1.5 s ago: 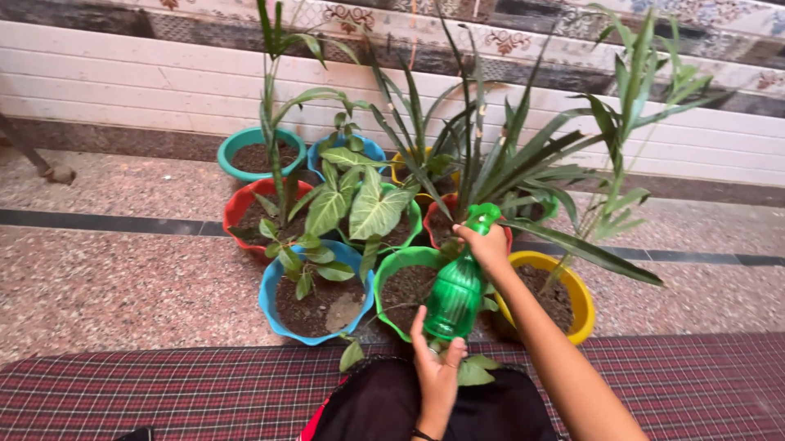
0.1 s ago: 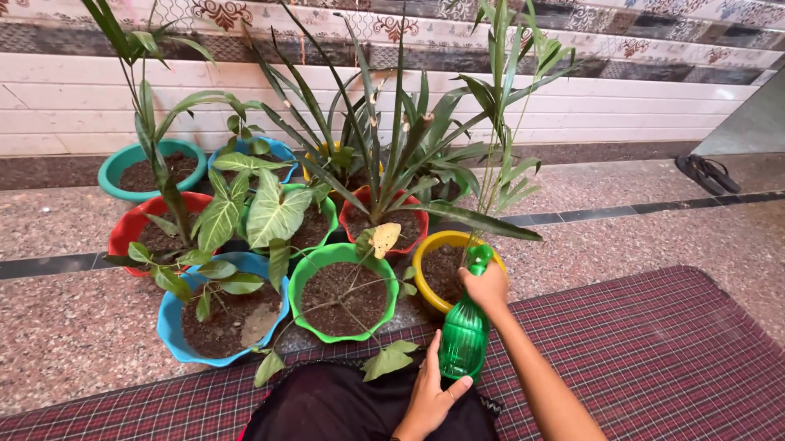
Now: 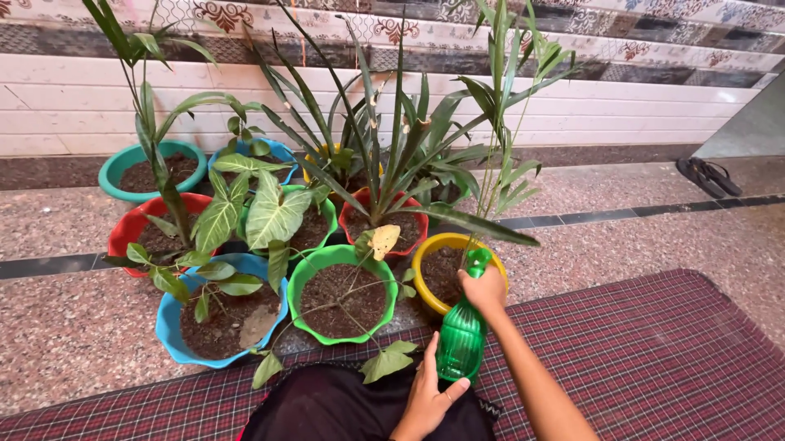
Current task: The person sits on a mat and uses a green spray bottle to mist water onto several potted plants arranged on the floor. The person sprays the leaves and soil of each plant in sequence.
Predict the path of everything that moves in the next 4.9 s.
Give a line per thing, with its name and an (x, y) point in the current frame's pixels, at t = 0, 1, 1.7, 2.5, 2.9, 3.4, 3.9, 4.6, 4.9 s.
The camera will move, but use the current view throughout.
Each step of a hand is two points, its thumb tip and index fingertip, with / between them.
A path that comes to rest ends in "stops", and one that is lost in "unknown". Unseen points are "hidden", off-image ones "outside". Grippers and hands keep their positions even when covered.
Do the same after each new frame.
green spray bottle: (465, 326) (415, 341) (403, 334) (310, 335) (288, 317) (254, 316) (305, 297) (353, 306) (371, 300)
left hand: (466, 380)/(433, 334) (457, 373)/(398, 340) (447, 376)/(375, 338) (355, 342)/(287, 347) (335, 347)/(252, 332) (285, 341)/(218, 328) (331, 334)/(277, 309) (370, 330)/(333, 310) (390, 333)/(346, 305)
right hand: (461, 272)/(474, 271) (377, 301)/(385, 282) (351, 286)/(355, 254) (265, 309)/(271, 303) (244, 284)/(239, 262) (221, 262)/(225, 264) (273, 248)/(280, 237) (326, 263)/(337, 266) (343, 252)/(354, 256)

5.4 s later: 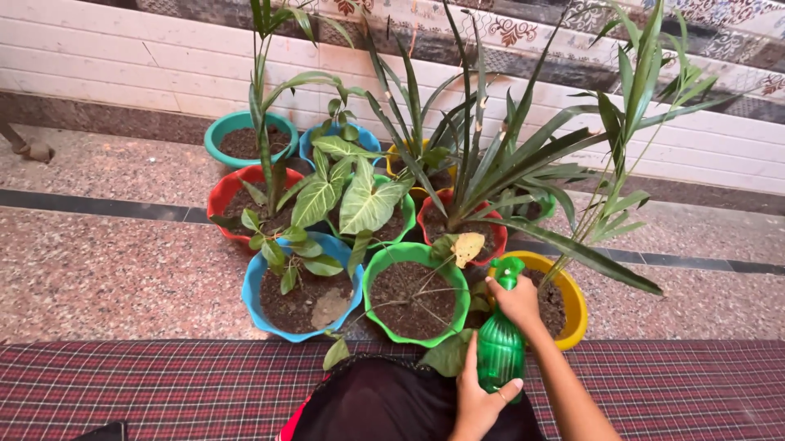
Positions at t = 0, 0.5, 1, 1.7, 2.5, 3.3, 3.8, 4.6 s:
green spray bottle: (502, 336) (519, 350) (539, 395) (488, 368) (493, 370) (385, 339) (396, 301) (349, 284)
left hand: (519, 382)/(478, 330) (533, 398)/(496, 339) outside/(523, 381) (526, 411)/(487, 369) (535, 419)/(489, 350) (435, 348)/(387, 343) (420, 334)/(377, 311) (348, 324)/(343, 310)
right hand: (490, 280)/(496, 285) (506, 286)/(516, 284) (528, 332)/(538, 335) (455, 307)/(467, 292) (449, 306)/(466, 283) (344, 310)/(352, 301) (348, 248)/(353, 236) (311, 233)/(321, 232)

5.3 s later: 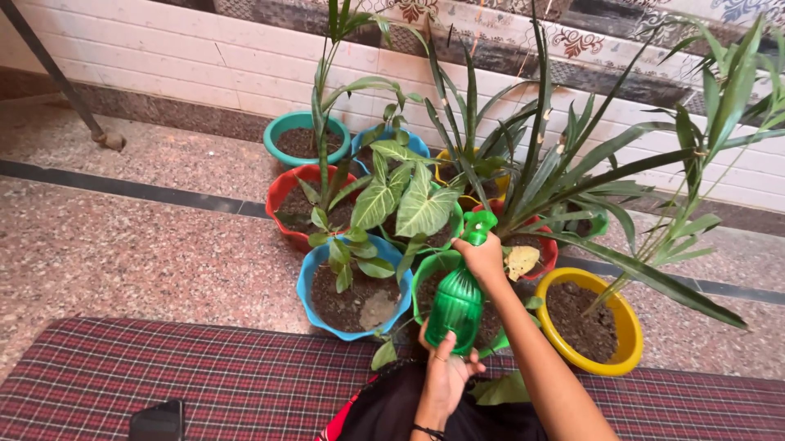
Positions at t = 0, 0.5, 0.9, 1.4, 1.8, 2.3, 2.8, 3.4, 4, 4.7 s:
green spray bottle: (459, 294) (455, 293) (534, 305) (541, 326) (571, 352) (571, 400) outside (467, 409) (459, 406) (430, 381)
left hand: (449, 335)/(437, 315) (451, 334)/(443, 315) (528, 366)/(499, 325) (539, 371)/(510, 340) (563, 404)/(541, 365) outside/(555, 403) outside/(535, 375) (477, 372)/(451, 336) (456, 348)/(453, 351) (401, 321)/(391, 316)
right hand: (453, 239)/(461, 234) (445, 239)/(450, 242) (527, 247)/(531, 241) (538, 273)/(539, 278) (557, 292)/(557, 292) (558, 333)/(563, 342) (560, 365)/(553, 352) outside/(471, 399) (489, 417)/(479, 387) (487, 417)/(459, 385)

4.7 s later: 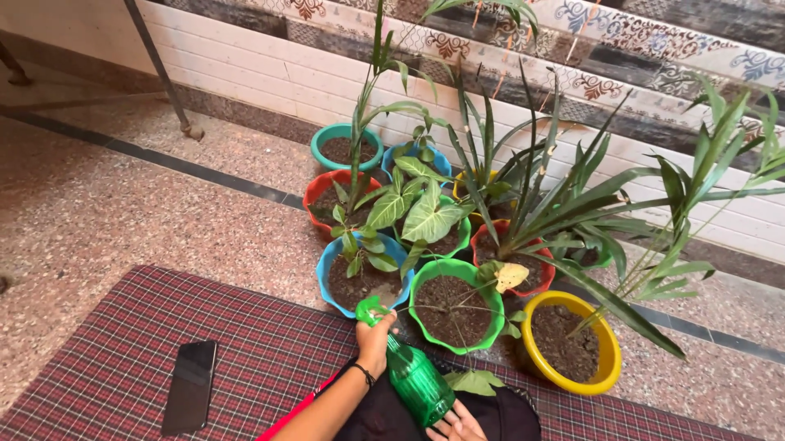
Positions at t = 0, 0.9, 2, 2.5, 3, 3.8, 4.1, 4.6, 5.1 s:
green spray bottle: (410, 370) (350, 292) (402, 307) (426, 314) (514, 334) (519, 373) (519, 395) stops
left hand: (394, 312)/(386, 308) (328, 250)/(322, 245) (417, 249)/(410, 242) (447, 253)/(429, 254) (522, 273)/(511, 269) (570, 335)/(558, 321) (560, 357)/(548, 352) (557, 353)/(545, 349) (556, 350)/(542, 348)
right hand: (453, 411)/(437, 381) (386, 333)/(398, 313) (442, 355)/(408, 333) (465, 357)/(426, 337) (567, 425)/(521, 376) (531, 410)/(498, 378) (528, 412)/(499, 383) (524, 410)/(493, 385) (528, 411)/(496, 388)

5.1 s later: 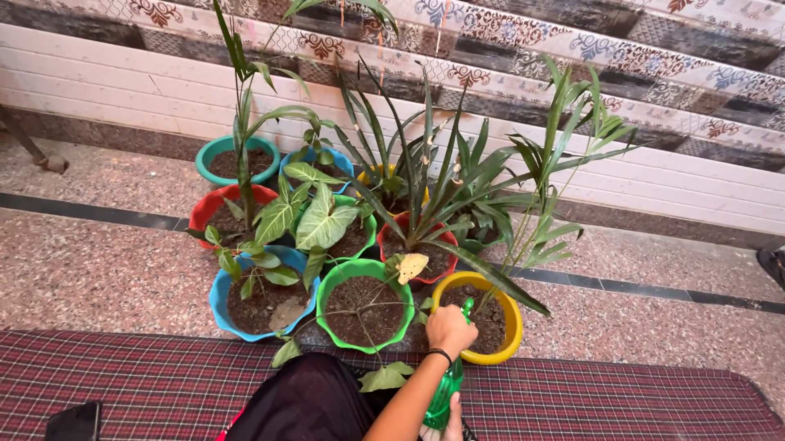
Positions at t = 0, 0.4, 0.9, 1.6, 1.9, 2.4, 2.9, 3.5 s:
green spray bottle: (446, 375) (430, 376) (400, 406) (354, 401) (324, 392) (311, 384) (254, 320) (288, 327)
left hand: (471, 325)/(460, 326) (457, 321)/(443, 309) (405, 339)/(397, 339) (352, 334)/(341, 327) (309, 332)/(301, 332) (292, 331)/(288, 327) (235, 266)/(228, 267) (276, 280)/(269, 262)
right hand: (457, 387)/(428, 373) (447, 395)/(419, 376) (425, 434)/(390, 416) (391, 434)/(356, 411) (363, 404)/(337, 402) (347, 394)/(333, 381) (296, 352)/(283, 344) (325, 343)/(297, 340)

